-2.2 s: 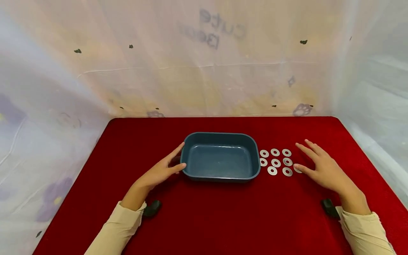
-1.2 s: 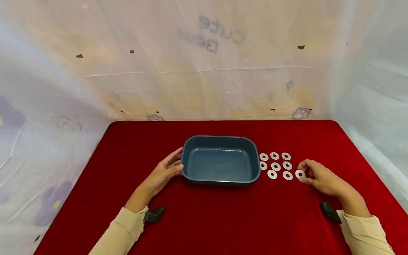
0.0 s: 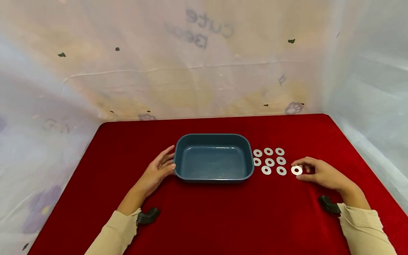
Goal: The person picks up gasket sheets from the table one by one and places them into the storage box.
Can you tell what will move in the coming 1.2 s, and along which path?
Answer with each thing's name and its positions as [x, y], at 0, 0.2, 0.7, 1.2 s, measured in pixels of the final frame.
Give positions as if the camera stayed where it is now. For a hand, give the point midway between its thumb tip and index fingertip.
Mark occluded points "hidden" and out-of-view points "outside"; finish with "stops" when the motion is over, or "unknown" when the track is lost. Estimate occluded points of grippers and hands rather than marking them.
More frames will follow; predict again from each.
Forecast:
silver metal ring gasket: [296, 170] [297, 170] [300, 165] [297, 152]
right hand: [292, 172] [293, 172] [296, 167] [294, 154]

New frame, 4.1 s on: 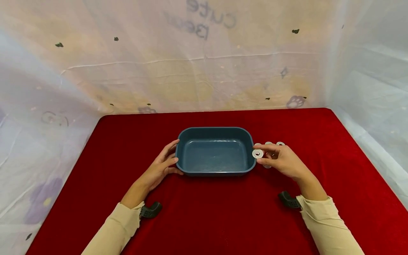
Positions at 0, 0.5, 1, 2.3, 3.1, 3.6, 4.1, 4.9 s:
silver metal ring gasket: [258, 154] [252, 155] [240, 163] stops
right hand: [254, 155] [248, 156] [250, 152] [280, 153] [280, 166] stops

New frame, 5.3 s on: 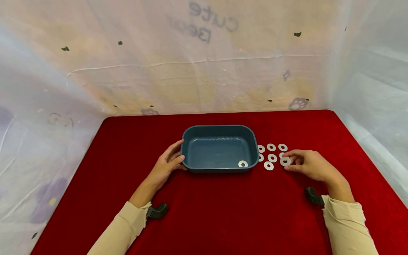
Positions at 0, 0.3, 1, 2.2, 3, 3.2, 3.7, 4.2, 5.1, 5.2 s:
silver metal ring gasket: [285, 161] [285, 158] [284, 156] [283, 154] [281, 152] [280, 151] [277, 150] [267, 153] [257, 152] [256, 152]
right hand: [282, 164] [283, 161] [281, 159] [280, 156] [278, 154] [277, 154] [273, 154] [265, 155] [253, 154] [252, 154]

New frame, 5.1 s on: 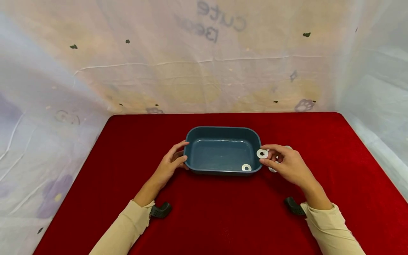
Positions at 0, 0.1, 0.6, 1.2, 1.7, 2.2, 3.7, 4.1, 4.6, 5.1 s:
silver metal ring gasket: [262, 154] [261, 153] [241, 163] stops
right hand: [258, 156] [257, 155] [257, 155] [268, 152] [277, 152] [282, 155] [288, 162] [289, 162] [289, 163] [286, 164]

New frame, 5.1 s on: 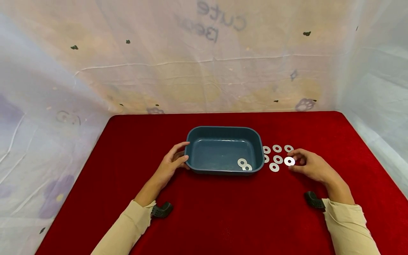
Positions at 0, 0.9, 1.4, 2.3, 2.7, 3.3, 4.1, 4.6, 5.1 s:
silver metal ring gasket: [289, 161] [291, 162] [289, 161] [290, 158] [290, 157] [290, 157] [290, 154] [290, 152] [282, 151]
right hand: [287, 163] [288, 164] [287, 163] [288, 160] [288, 159] [288, 160] [287, 155] [287, 154] [279, 153]

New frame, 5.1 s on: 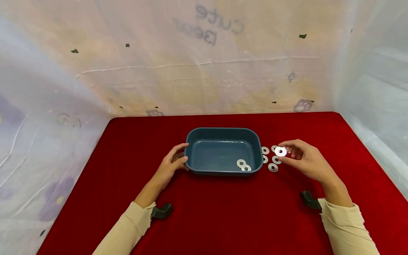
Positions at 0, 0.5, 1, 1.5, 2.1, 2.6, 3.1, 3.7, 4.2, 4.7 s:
silver metal ring gasket: [280, 152] [272, 153] [263, 156] [261, 155] [235, 160] stops
right hand: [278, 154] [268, 156] [259, 158] [258, 157] [259, 156] [271, 157] [272, 168] [273, 169] [274, 171] [273, 172]

